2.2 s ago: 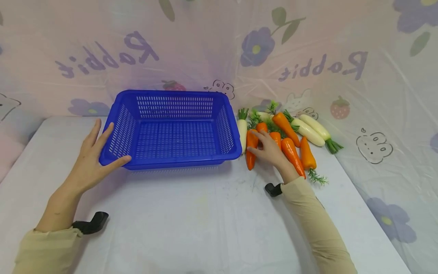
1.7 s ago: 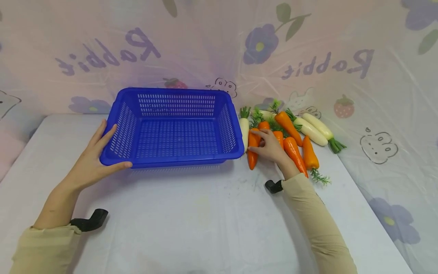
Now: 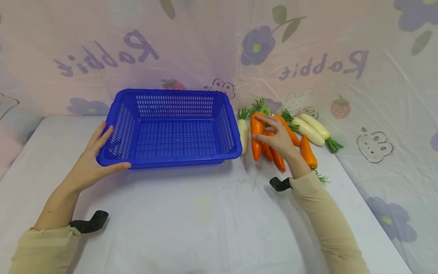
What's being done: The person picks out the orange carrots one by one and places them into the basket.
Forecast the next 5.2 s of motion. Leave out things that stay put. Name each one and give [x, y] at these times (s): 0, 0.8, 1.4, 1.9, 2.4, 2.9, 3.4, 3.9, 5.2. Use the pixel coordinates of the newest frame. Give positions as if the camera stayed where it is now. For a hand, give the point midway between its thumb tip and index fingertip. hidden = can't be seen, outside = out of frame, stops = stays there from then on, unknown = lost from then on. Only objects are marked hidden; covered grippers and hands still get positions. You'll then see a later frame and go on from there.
orange toy carrot: [257, 135] [252, 116] [240, 106] [224, 103] [210, 100] [193, 97] [183, 102] [172, 103] [152, 117]
right hand: [257, 125] [252, 105] [240, 95] [223, 93] [209, 90] [190, 86] [179, 91] [168, 92] [147, 108]

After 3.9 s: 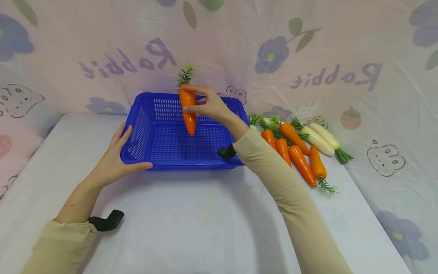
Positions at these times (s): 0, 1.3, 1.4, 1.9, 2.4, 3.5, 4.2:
orange toy carrot: [188, 108] [168, 121] [167, 121] [162, 129] [153, 141] [160, 141] [160, 141]
right hand: [185, 97] [163, 112] [162, 112] [157, 120] [158, 131] [166, 118] [189, 116]

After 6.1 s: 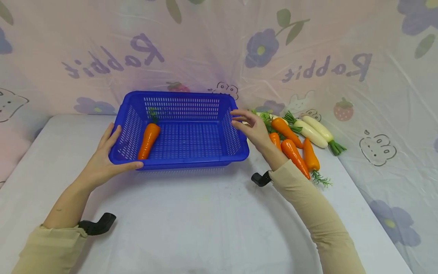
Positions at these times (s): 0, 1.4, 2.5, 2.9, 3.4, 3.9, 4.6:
orange toy carrot: [259, 135] [259, 135] [255, 143] [256, 146] [258, 144] [258, 141] [260, 133]
right hand: [234, 117] [253, 126] [255, 132] [254, 135] [257, 134] [257, 131] [258, 124]

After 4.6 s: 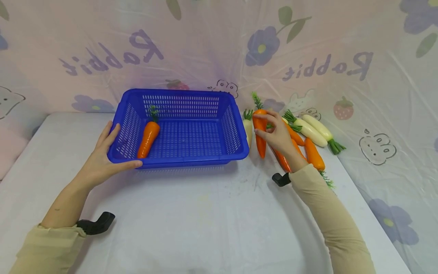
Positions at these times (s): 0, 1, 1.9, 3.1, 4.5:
orange toy carrot: [261, 132] [258, 118] [235, 110] [196, 109] [176, 125]
right hand: [258, 122] [253, 109] [228, 101] [187, 100] [168, 118]

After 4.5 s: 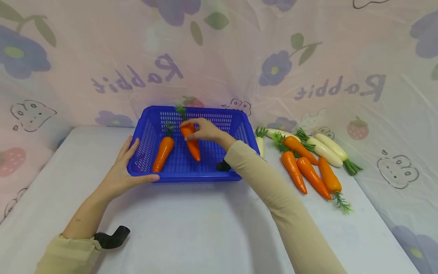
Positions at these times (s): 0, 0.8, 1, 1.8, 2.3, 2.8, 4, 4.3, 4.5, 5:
orange toy carrot: [191, 140] [187, 151] [186, 151] [177, 154] stops
right hand: [183, 134] [181, 145] [181, 147] [175, 147] [180, 137] [201, 122] [242, 119] [249, 121] [253, 123] [265, 129]

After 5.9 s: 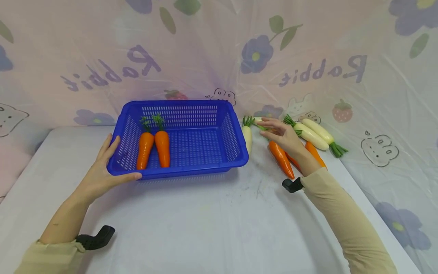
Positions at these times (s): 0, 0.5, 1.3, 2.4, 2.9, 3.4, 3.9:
orange toy carrot: [281, 158] [281, 158] [281, 158] [266, 163] [266, 162] [267, 154] [269, 149]
right hand: [263, 128] [266, 135] [271, 142] [262, 150] [262, 149] [263, 141] [266, 134]

